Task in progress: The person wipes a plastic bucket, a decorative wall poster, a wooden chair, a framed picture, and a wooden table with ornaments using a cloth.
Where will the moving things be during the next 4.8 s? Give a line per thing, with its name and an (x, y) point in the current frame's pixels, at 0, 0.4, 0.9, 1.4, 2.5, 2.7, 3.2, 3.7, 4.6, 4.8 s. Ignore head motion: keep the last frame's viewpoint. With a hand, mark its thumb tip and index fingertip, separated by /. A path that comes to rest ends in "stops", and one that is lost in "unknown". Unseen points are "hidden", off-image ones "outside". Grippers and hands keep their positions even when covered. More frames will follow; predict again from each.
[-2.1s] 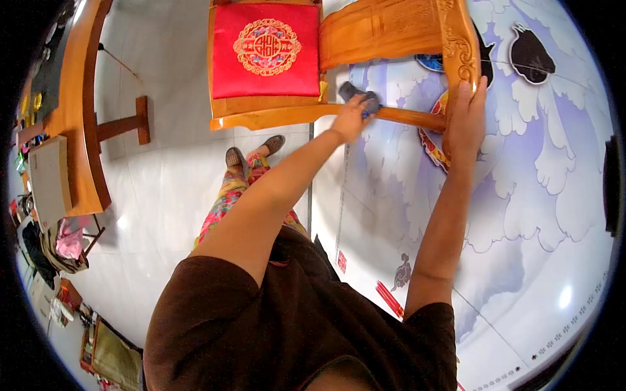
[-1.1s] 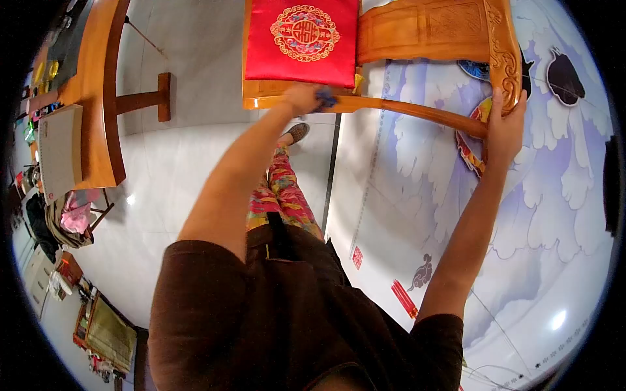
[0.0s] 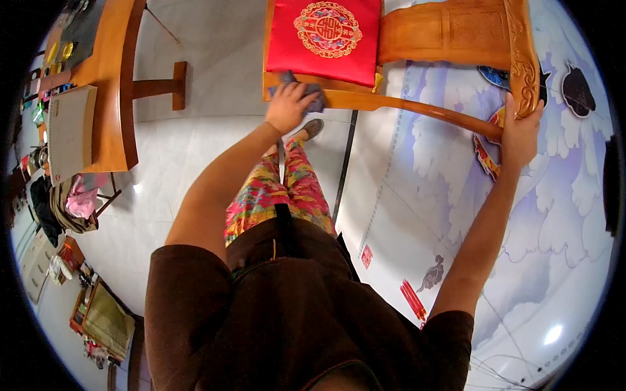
gray-blue cloth: (299, 93) (340, 94) (299, 82) (326, 90) (437, 32) (460, 20) (412, 40) (390, 24) (224, 44) (224, 30)
red embroidered cushion: (327, 32) (327, 32) (327, 32) (327, 32) (327, 32) (327, 32) (327, 32) (327, 32) (343, 10) outside
left hand: (303, 108)/(317, 93) (344, 102)/(348, 91) (300, 84)/(291, 90) (331, 105)/(336, 90) (449, 42)/(434, 25) (471, 31)/(465, 15) (421, 40)/(411, 32) (388, 23)/(384, 26) (222, 33)/(223, 39) (220, 19)/(223, 26)
right hand: (509, 94)/(540, 103) (507, 94)/(541, 103) (506, 92)/(541, 103) (508, 95)/(546, 103) (503, 101)/(540, 104) (504, 102)/(540, 106) (507, 99)/(540, 107) (424, 41)/(447, 29) (378, 42)/(389, 43) (436, 62)/(450, 59)

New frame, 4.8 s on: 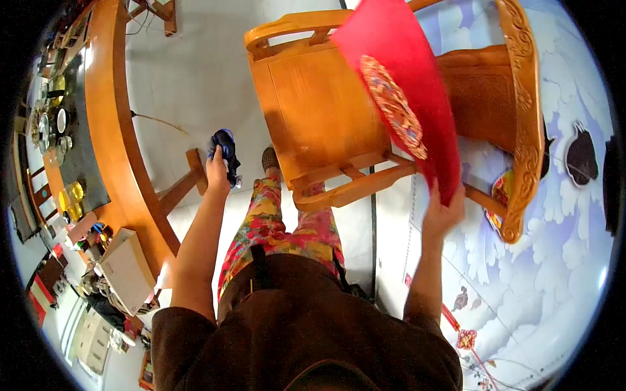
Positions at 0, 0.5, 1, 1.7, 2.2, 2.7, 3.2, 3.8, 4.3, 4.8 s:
gray-blue cloth: (226, 154) (244, 134) (246, 145) (295, 81) (338, 91) (349, 48) (300, 66) (266, 92) (320, 153) (346, 77)
red embroidered cushion: (403, 98) (439, 243) (392, 298) (390, 160) (387, 156) (384, 152) (381, 153) stops
left hand: (218, 145)/(223, 148) (240, 124)/(243, 125) (243, 135)/(244, 136) (299, 88)/(293, 75) (338, 108)/(351, 95) (348, 57)/(361, 48) (306, 80)/(310, 61) (273, 104)/(274, 86) (319, 141)/(327, 132) (349, 89)/(356, 76)
right hand: (436, 180)/(450, 172) (453, 310)/(462, 310) (416, 301)/(425, 292) (404, 170)/(412, 181) (396, 165)/(411, 176) stops

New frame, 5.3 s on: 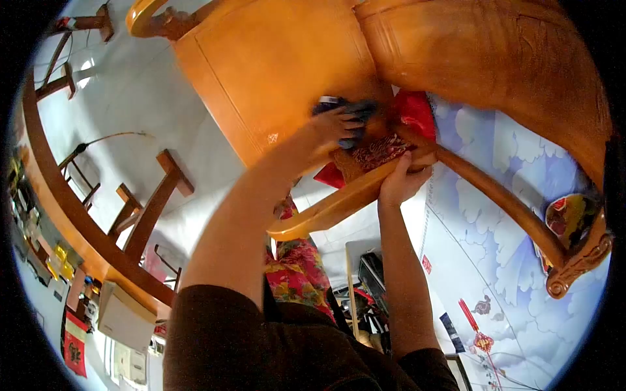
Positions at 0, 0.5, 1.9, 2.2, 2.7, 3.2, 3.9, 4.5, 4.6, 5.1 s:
gray-blue cloth: (347, 117) (217, 89) (222, 124) (258, 178) (259, 213) (283, 182) (254, 171) (120, 23) (128, 10) outside
red embroidered cushion: (382, 149) (375, 155) (365, 155) (366, 158) (374, 151) (372, 155) (362, 156) (373, 150) stops
left hand: (337, 145)/(356, 136) (224, 112)/(232, 88) (221, 125)/(225, 121) (257, 185)/(259, 178) (259, 228)/(260, 210) (279, 189)/(281, 182) (241, 161)/(250, 167) (121, 18)/(126, 20) outside outside
right hand: (409, 151)/(431, 160) (408, 150)/(430, 157) (408, 151)/(429, 155) (406, 148)/(428, 153) (401, 152)/(420, 155) (404, 151)/(412, 146) (406, 149)/(423, 151) (410, 150)/(432, 163) stops

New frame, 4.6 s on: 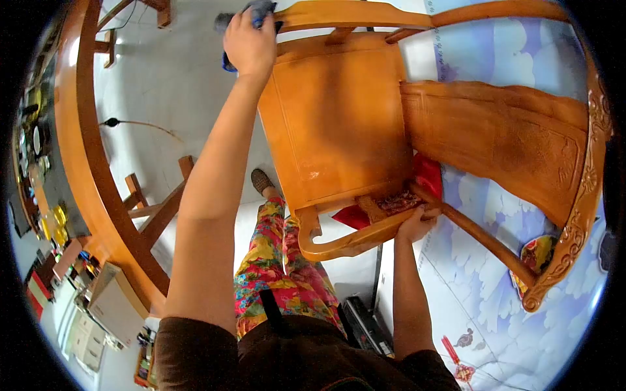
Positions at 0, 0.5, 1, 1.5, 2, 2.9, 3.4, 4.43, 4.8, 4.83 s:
gray-blue cloth: (249, 20) (293, 7) (288, 65) (277, 49) (243, 208) (222, 265) (199, 283) (133, 290) (106, 225) (101, 216)
red embroidered cushion: (398, 199) (396, 200) (397, 201) (397, 199) (419, 175) (431, 322) (312, 101) (337, 103) stops
left hand: (273, 14)/(256, 5) outside/(292, 1) (294, 80)/(313, 62) (278, 53)/(282, 32) (238, 200)/(236, 201) (214, 265)/(216, 262) (194, 283)/(197, 280) (150, 293)/(126, 287) (120, 219)/(98, 212) (113, 210)/(93, 203)

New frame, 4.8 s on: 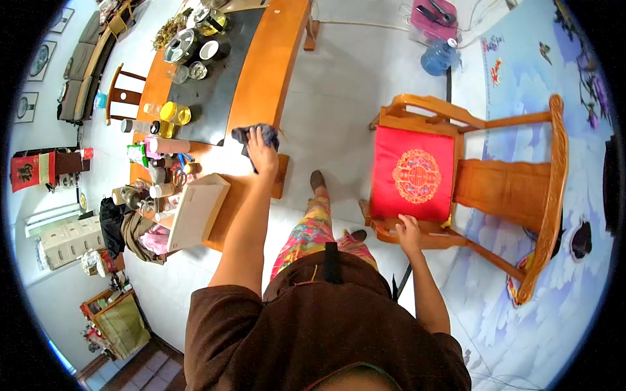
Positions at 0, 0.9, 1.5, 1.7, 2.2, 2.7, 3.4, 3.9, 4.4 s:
gray-blue cloth: (255, 140) (232, 97) (230, 124) (233, 120) (258, 57) (240, 21) (297, 2) (283, 70) (432, 55)
left hand: (269, 143)/(258, 127) (230, 100)/(232, 98) (222, 150)/(220, 151) (218, 138)/(208, 141) (224, 122)/(205, 130) stops
right hand: (396, 224)/(400, 214) (233, 86)/(225, 82) (231, 141)/(217, 130) (235, 132)/(219, 123) (255, 69)/(249, 54) (231, 33)/(228, 21) (297, 11)/outside (281, 83)/(296, 69) (436, 78)/(444, 59)

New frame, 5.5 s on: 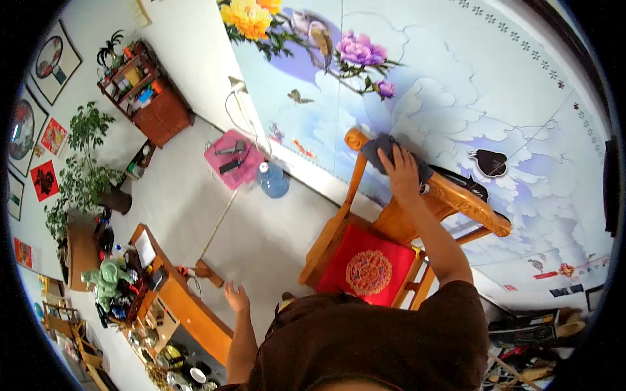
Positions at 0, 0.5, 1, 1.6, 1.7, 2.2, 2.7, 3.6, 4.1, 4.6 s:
gray-blue cloth: (395, 159) (377, 1) (303, 44) (277, 70) (272, 61) (247, 61) (257, 32) (280, 19) (336, 35) (316, 112)
left hand: (240, 286)/(231, 281) (245, 241)/(242, 234) (201, 235)/(199, 234) (207, 232)/(208, 231) (202, 237)/(204, 236) (209, 213)/(210, 212) (214, 207)/(215, 206) (239, 111)/(238, 97) (280, 54)/(257, 27) (277, 59)/(260, 31)
right hand: (393, 164)/(382, 149) (380, 23)/outside (304, 55)/(287, 43) (277, 82)/(266, 73) (273, 70)/(262, 63) (244, 69)/(236, 64) (259, 41)/(248, 32) (280, 20)/(271, 3) (343, 45)/(323, 27) (310, 120)/(306, 113)

